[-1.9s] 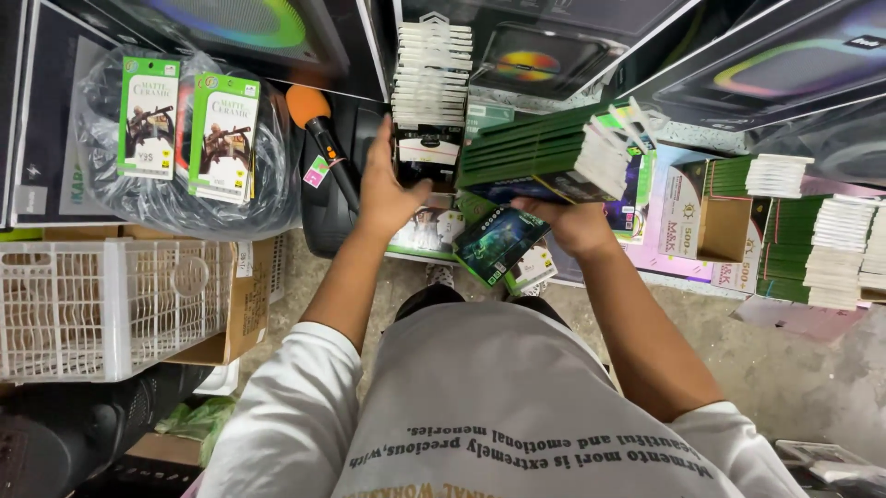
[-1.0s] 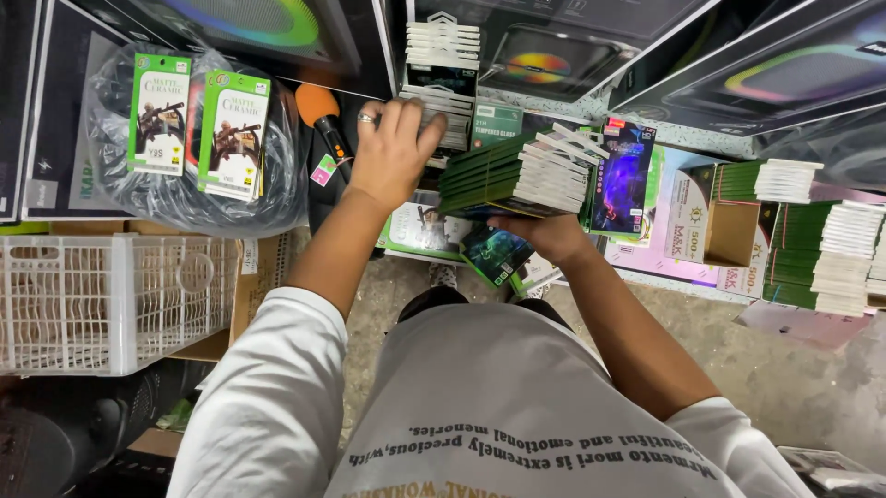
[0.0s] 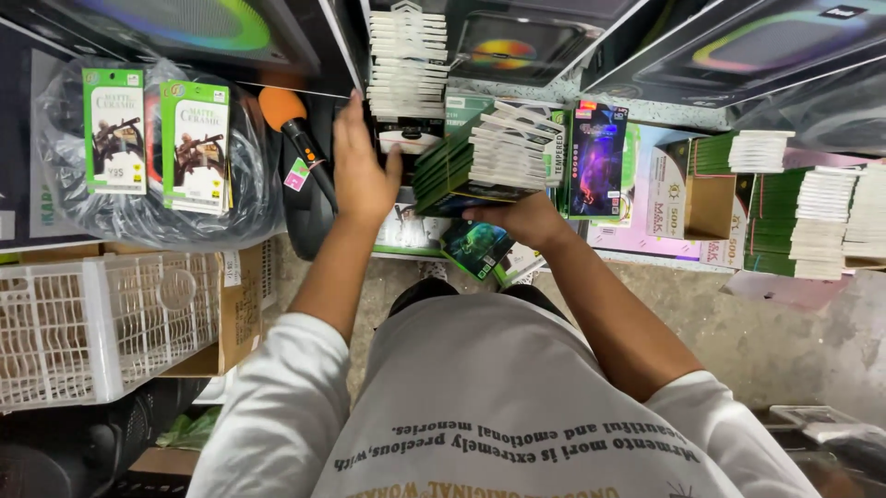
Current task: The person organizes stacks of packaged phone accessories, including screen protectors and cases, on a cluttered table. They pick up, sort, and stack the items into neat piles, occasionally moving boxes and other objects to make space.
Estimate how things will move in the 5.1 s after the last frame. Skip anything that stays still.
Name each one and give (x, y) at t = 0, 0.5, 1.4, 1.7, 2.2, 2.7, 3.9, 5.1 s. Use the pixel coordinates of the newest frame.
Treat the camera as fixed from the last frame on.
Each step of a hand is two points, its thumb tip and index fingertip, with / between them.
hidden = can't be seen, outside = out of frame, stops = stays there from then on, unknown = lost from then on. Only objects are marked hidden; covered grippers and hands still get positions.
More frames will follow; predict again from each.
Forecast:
thick stack of green packs with white tabs: (487, 156) (669, 205) (783, 221) (767, 214) (784, 218) (796, 233) (754, 203) (758, 197)
left hand: (392, 148)/(353, 90) (633, 234)/(627, 157) (758, 241)/(764, 186) (761, 237)/(745, 186) (780, 244)/(772, 180) (816, 256)/(789, 189) (738, 188)/(687, 179) (574, 189)/(575, 188)
right hand: (469, 217)/(469, 189) (616, 238)/(627, 191) (772, 223)/(798, 195) (758, 224)/(802, 186) (747, 229)/(767, 194) (772, 230)/(769, 209) (734, 232)/(791, 184) (610, 181)/(625, 169)

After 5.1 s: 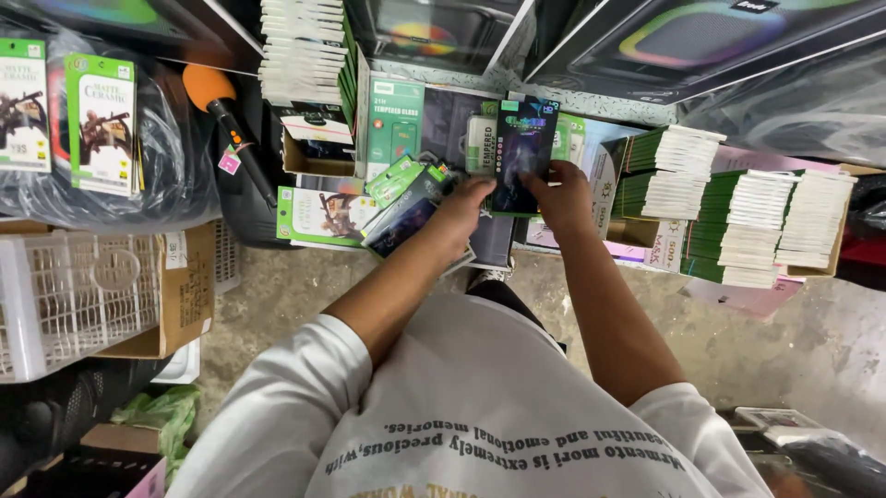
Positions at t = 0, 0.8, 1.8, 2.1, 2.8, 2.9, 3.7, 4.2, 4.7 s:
dark holographic screen protector packs: (525, 155) (502, 167) (431, 205) (431, 201) (404, 190) (390, 189) (356, 200) (341, 204) (291, 211)
white and green tempered glass case: (480, 144) (480, 144) (480, 144) (480, 144) (480, 144) (480, 144) (517, 153) (503, 173) (454, 161)
left hand: (489, 182)/(495, 181) (469, 212)/(469, 201) (431, 195)/(437, 185) (430, 189)/(429, 174) (415, 200)/(418, 187) (399, 202)/(400, 185) (355, 209)/(364, 192) (341, 209)/(356, 194) (291, 220)/(308, 205)
right hand: (527, 174)/(548, 163) (507, 194)/(522, 178) (539, 208)/(558, 201) (548, 205)/(550, 202) (518, 202)/(519, 197) (555, 195)/(558, 189) (564, 173)/(578, 152) (539, 194)/(541, 196) (491, 200)/(487, 189)

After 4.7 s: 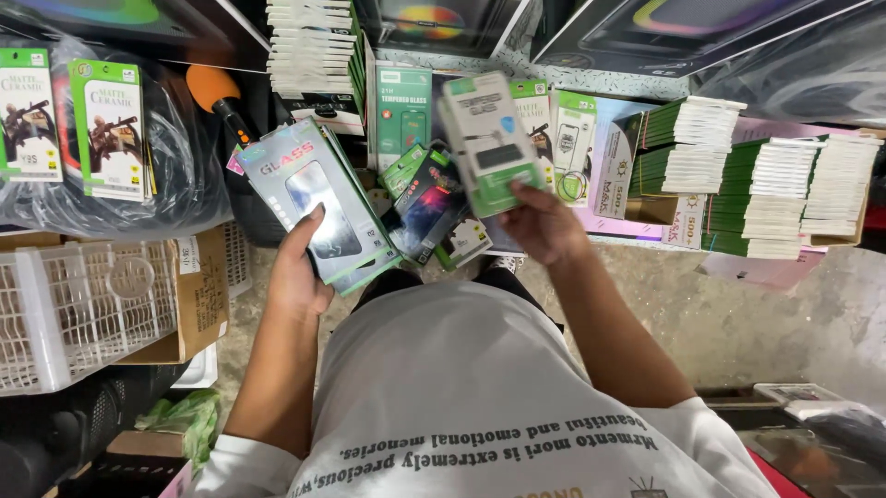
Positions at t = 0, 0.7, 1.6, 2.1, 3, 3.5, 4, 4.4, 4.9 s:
dark holographic screen protector packs: (317, 203) (316, 205) (316, 210) (338, 207) (392, 174) (461, 163) (454, 196) (455, 150) (448, 177)
white and green tempered glass case: (491, 144) (444, 206) (427, 230) stops
left hand: (317, 212)/(331, 197) (317, 215)/(328, 198) (321, 218)/(335, 204) (341, 214)/(346, 196) (393, 179)/(391, 162) (450, 197)/(421, 154) (438, 208)/(415, 158) (435, 178)/(414, 134) (429, 206)/(421, 150)
right hand: (514, 186)/(508, 176) (468, 240)/(465, 227) (573, 207)/(572, 200) (564, 205)/(563, 203) (592, 140)/(596, 124) (462, 203)/(452, 175) (450, 210)/(450, 162) (451, 197)/(450, 165) (536, 174)/(552, 157)

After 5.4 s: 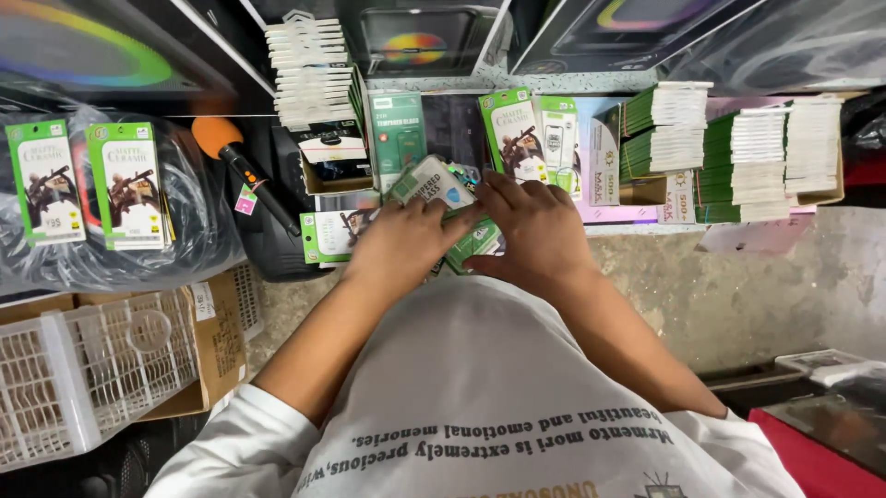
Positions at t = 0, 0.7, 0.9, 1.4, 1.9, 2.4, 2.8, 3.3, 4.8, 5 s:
dark holographic screen protector packs: (471, 238) (530, 225) (576, 214) (716, 206) (734, 186) (740, 181) (710, 186) (722, 187) (695, 187) (695, 187)
left hand: (432, 236)/(476, 207) (508, 254)/(507, 208) (559, 240)/(548, 192) (665, 221)/(670, 186) (685, 209)/(673, 177) (694, 213)/(690, 176) (685, 210)/(673, 187) (704, 211)/(682, 177) (467, 187)/(460, 169) (475, 186)/(467, 167)
right hand: (471, 269)/(482, 191) (541, 262)/(529, 212) (577, 236)/(570, 192) (709, 223)/(718, 194) (738, 202)/(750, 172) (738, 198)/(750, 170) (723, 201)/(729, 174) (712, 202)/(731, 174) (514, 166)/(560, 124) (499, 172)/(557, 119)

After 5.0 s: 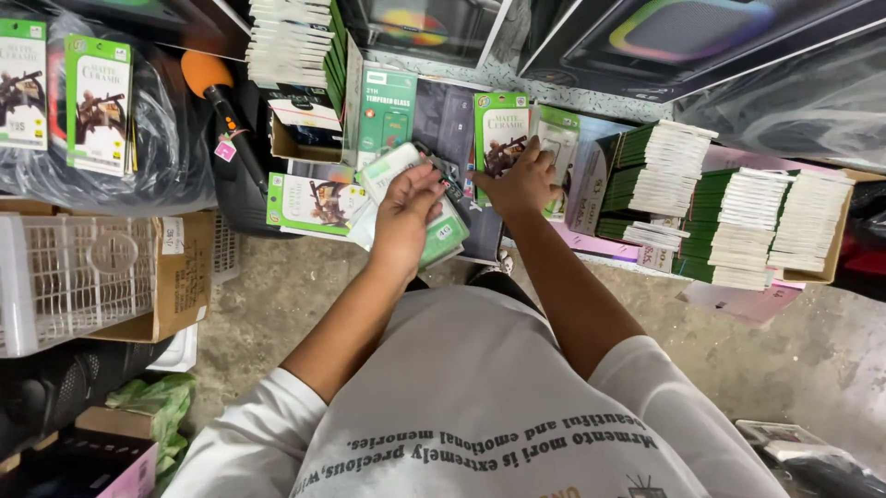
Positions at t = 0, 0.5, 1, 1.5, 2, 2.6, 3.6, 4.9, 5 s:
green Matte Ceramic pack: (501, 145) (504, 148) (528, 132) (556, 130) (457, 150) (408, 154) (414, 137) hidden hidden
dark pack with pink label: hidden hidden (488, 136) (468, 138) hidden hidden hidden hidden hidden
orange screen protector pack: hidden hidden hidden hidden (509, 141) (505, 156) (470, 150) (357, 196) (356, 196)
left hand: (430, 189)/(429, 168) (445, 173)/(447, 154) (451, 165)/(453, 148) (452, 164)/(457, 147) (452, 166)/(455, 154) (392, 167)/(399, 157) (416, 159)/(426, 156) (360, 207)/(365, 198) (358, 207)/(363, 199)
right hand: (470, 180)/(539, 138) (469, 180)/(535, 159) (504, 155)/(527, 140) (543, 158)/(552, 137) (460, 176)/(474, 133) (519, 165)/(519, 175) (487, 172)/(482, 156) (545, 202)/(554, 198) (547, 190)/(554, 188)

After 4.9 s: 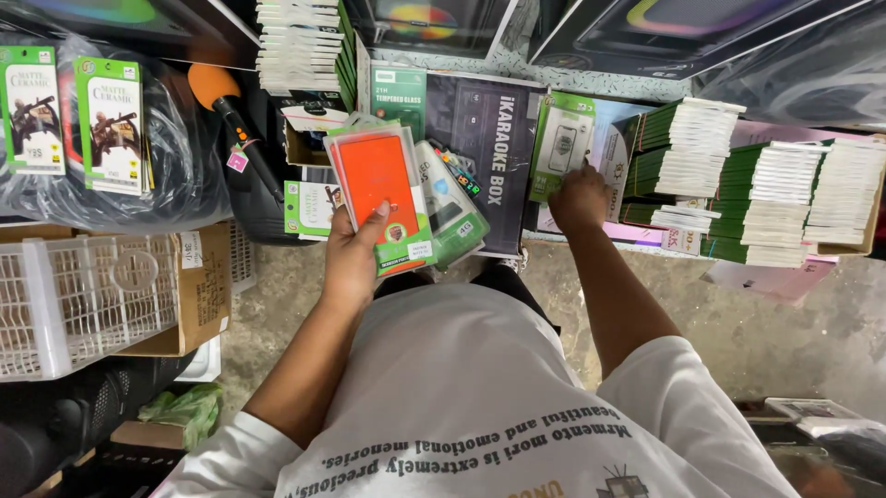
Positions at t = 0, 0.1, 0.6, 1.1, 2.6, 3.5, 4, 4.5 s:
white and green tempered glass case: (446, 205) (446, 205) (446, 205) (443, 193) (462, 186) (484, 166) (507, 135) (534, 115)
orange screen protector pack: (379, 198) (378, 197) (391, 206) (401, 200) (400, 196) hidden hidden hidden
left hand: (383, 208)/(386, 199) (381, 209)/(384, 200) (386, 212)/(388, 198) (398, 206)/(404, 195) (397, 207)/(398, 201) (446, 202)/(443, 188) (438, 196)/(433, 184) (443, 196)/(437, 184)
right hand: (561, 190)/(569, 186) (562, 178)/(570, 176) (498, 197)/(490, 197) (479, 216)/(479, 214) (513, 212)/(508, 203) (558, 184)/(588, 177) (543, 184)/(608, 170) (551, 180)/(566, 178)

